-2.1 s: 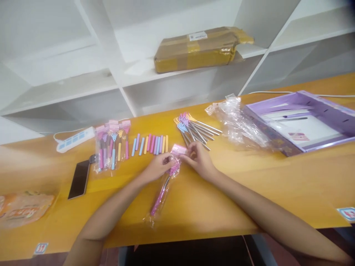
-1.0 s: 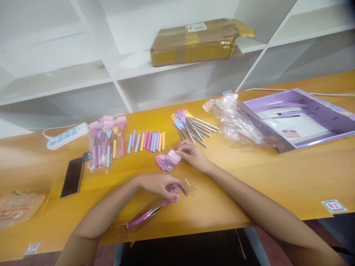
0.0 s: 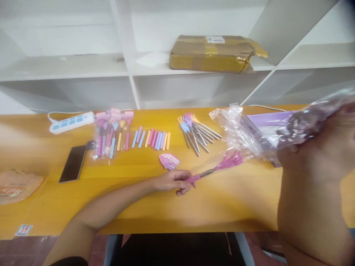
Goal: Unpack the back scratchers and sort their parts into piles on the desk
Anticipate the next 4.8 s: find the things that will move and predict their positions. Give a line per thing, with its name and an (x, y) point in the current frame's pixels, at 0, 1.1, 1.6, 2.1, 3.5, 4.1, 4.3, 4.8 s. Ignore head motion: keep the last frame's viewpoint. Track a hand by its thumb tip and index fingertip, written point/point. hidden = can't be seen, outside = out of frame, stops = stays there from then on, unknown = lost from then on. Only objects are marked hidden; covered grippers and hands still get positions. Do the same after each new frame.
pink back scratcher: (211, 171) (212, 173) (216, 196) (295, 162) (199, 131) hidden hidden hidden
pink handle grip: (192, 179) (189, 176) (189, 193) (132, 139) (140, 131) stops
clear plastic wrapper: (302, 126) (238, 134) hidden hidden hidden hidden hidden hidden
pink back scratcher: (128, 130) (128, 130) (128, 130) (128, 130) (120, 128) (171, 179) (168, 179) (167, 179)
pink handle grip: (127, 140) (127, 140) (127, 140) hidden hidden (157, 198) (153, 195) (151, 191)
pink label card: (129, 115) (129, 115) (129, 115) (129, 115) (133, 115) (190, 152) (186, 152) (189, 153)
clear plastic wrapper: (128, 132) (128, 132) (128, 132) (128, 132) (122, 126) (170, 182) (168, 180) (167, 179)
left hand: (191, 187)/(193, 187) (193, 179)/(187, 184) (194, 197)/(180, 194) (134, 141)/(131, 143) (126, 129)/(124, 129) (186, 170)/(186, 158) stops
right hand: (353, 107)/(309, 119) (197, 171)/(206, 178) (197, 186)/(211, 203) (261, 146)/(268, 157) (199, 142)/(198, 138) (187, 155)/(188, 148) (188, 155)/(188, 147) (197, 150)/(194, 155)

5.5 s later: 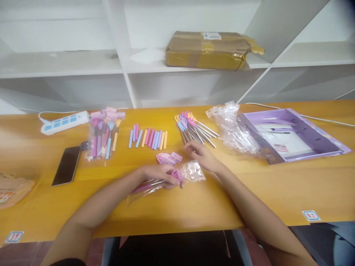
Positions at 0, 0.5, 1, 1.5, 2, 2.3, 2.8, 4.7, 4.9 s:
pink back scratcher: (155, 183) (202, 160) (184, 167) (189, 160) (199, 180) (198, 181) (286, 159) (204, 137) (204, 137)
pink handle grip: (139, 190) (186, 176) (168, 183) (176, 168) (181, 177) (178, 171) (135, 132) stops
clear plastic wrapper: (168, 180) (214, 145) (220, 118) (205, 126) (206, 130) (206, 130) (206, 130) (229, 117) hidden
blue back scratcher: (110, 136) (110, 136) (110, 136) (110, 136) (110, 136) (110, 136) (110, 136) (110, 136) (118, 138)
blue handle grip: (108, 148) (108, 148) (108, 148) (108, 148) (108, 148) (108, 148) (108, 148) (108, 148) (115, 154)
clear plastic wrapper: (110, 137) (110, 137) (110, 137) (110, 137) (110, 137) (110, 137) (110, 137) (110, 137) (118, 138)
left hand: (181, 184)/(181, 187) (181, 185)/(190, 185) (184, 186)/(190, 186) (185, 167)/(192, 168) (175, 178)/(176, 179) (176, 168)/(174, 175) (118, 130)/(115, 128) (114, 131)/(110, 129) (120, 130)/(119, 126)
right hand: (186, 154)/(184, 153) (240, 116)/(232, 129) (220, 119)/(218, 121) (209, 120)/(210, 123) (181, 172)/(189, 185) (181, 170)/(192, 183) (271, 152)/(280, 170) (226, 119)/(227, 117) (209, 120)/(206, 116)

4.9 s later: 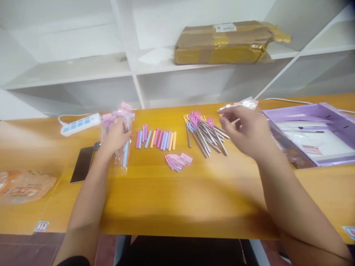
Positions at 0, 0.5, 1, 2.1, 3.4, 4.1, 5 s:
blue back scratcher: (127, 139) (171, 170) (178, 170) (175, 167) (184, 165) (197, 159) (196, 154)
blue handle grip: (125, 154) (149, 189) (153, 188) (156, 182) (179, 170) (188, 164) (182, 154)
pink label card: (126, 107) (199, 140) (199, 140) (197, 143) (198, 155) stops
clear plastic wrapper: (127, 139) (180, 160) (185, 161) (181, 160) (247, 101) (259, 124) (265, 129)
left hand: (130, 131)/(128, 128) (172, 171)/(177, 142) (175, 174)/(178, 144) (174, 171)/(183, 147) (185, 176)/(183, 177) (187, 167)/(191, 164) (172, 155)/(165, 158)
right hand: (222, 120)/(219, 114) (207, 140)/(202, 127) (193, 146)/(194, 133) (198, 139)/(197, 142) (246, 105)/(231, 106) (263, 116)/(265, 114) (180, 147)/(194, 160)

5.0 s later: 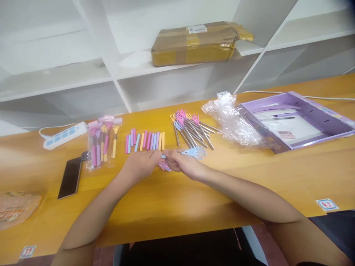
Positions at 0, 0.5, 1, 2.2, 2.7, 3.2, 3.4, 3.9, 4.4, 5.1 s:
blue back scratcher: (177, 154) (249, 108) (207, 116) (193, 132) (199, 130) stops
blue handle grip: (163, 157) (124, 135) (124, 140) (125, 144) stops
yellow back scratcher: (115, 137) (115, 137) (115, 137) (112, 141) (151, 158) (147, 159) (148, 159) (143, 161) (151, 161) (196, 150)
yellow handle grip: (114, 149) hidden hidden (114, 155) (119, 164) (130, 185) (129, 184) (129, 184) (129, 184) (181, 165)
pink label card: (118, 121) (118, 121) (118, 121) (118, 125) (177, 137) (177, 131) (174, 132) (179, 134) (175, 146) (169, 159)
clear plastic wrapper: (115, 138) (115, 138) (115, 138) (114, 141) (157, 154) (155, 153) (154, 154) (154, 154) (156, 158) (207, 134)
left hand: (160, 158)/(154, 161) (124, 140)/(122, 141) (121, 142)/(122, 138) (116, 142)/(109, 136) (151, 163)/(163, 144) (161, 160)/(163, 144) (160, 160)/(164, 145) (153, 164)/(158, 152) (163, 163)/(164, 161) (180, 181)/(176, 180)
right hand: (163, 149)/(179, 160) (223, 105)/(242, 117) (203, 116)/(210, 119) (185, 130)/(191, 135) (168, 143)/(171, 126) (183, 123)/(186, 125) (180, 127)/(180, 130) (181, 131)/(183, 137) (167, 159)/(166, 156) (222, 102)/(219, 120)

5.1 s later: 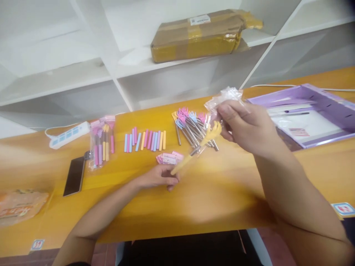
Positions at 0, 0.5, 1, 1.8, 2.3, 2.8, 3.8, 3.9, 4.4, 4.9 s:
yellow back scratcher: (195, 151) (177, 169) (179, 168) (172, 156) (176, 155) (182, 159) (191, 168) (192, 169) (194, 192) (195, 227)
yellow handle grip: (181, 166) (172, 176) (169, 180) (164, 165) (161, 158) (162, 161) (164, 169) (165, 170) (164, 181) (167, 205)
clear plastic wrapper: (206, 134) (277, 84) (254, 100) (242, 108) hidden hidden hidden hidden hidden hidden
left hand: (180, 181)/(176, 180) (179, 182)/(176, 182) (177, 176)/(184, 179) (169, 163)/(172, 164) (162, 161)/(158, 165) (165, 163)/(160, 166) (166, 171)/(155, 177) (167, 171)/(158, 175) (165, 173)/(156, 180) (169, 205)/(150, 197)
right hand: (224, 99)/(221, 118) (250, 92)/(239, 107) unknown

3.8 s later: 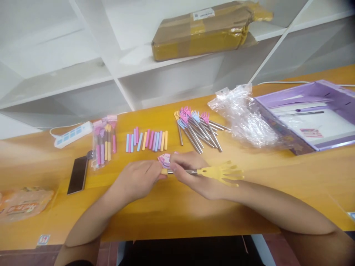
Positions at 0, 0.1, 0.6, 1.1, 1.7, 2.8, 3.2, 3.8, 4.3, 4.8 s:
yellow back scratcher: (191, 171) (193, 172) (194, 196) (195, 233) (201, 232) (253, 139) (271, 108) (202, 130) (200, 130) (198, 133)
yellow handle grip: (164, 171) (165, 172) (164, 184) (167, 208) (159, 209) (136, 189) (110, 130) (125, 138) stops
left hand: (165, 174)/(155, 179) (166, 173)/(158, 177) (164, 176)/(156, 182) (168, 209)/(150, 200) (158, 212)/(144, 202) (131, 190)/(118, 183) (110, 132)/(110, 132) (118, 140)/(114, 133) (110, 134)/(107, 132) (115, 139)/(110, 135)
right hand: (169, 167)/(185, 173) (167, 171)/(174, 172) (164, 197)/(183, 201) (166, 254)/(186, 227) (174, 256)/(188, 234) unknown

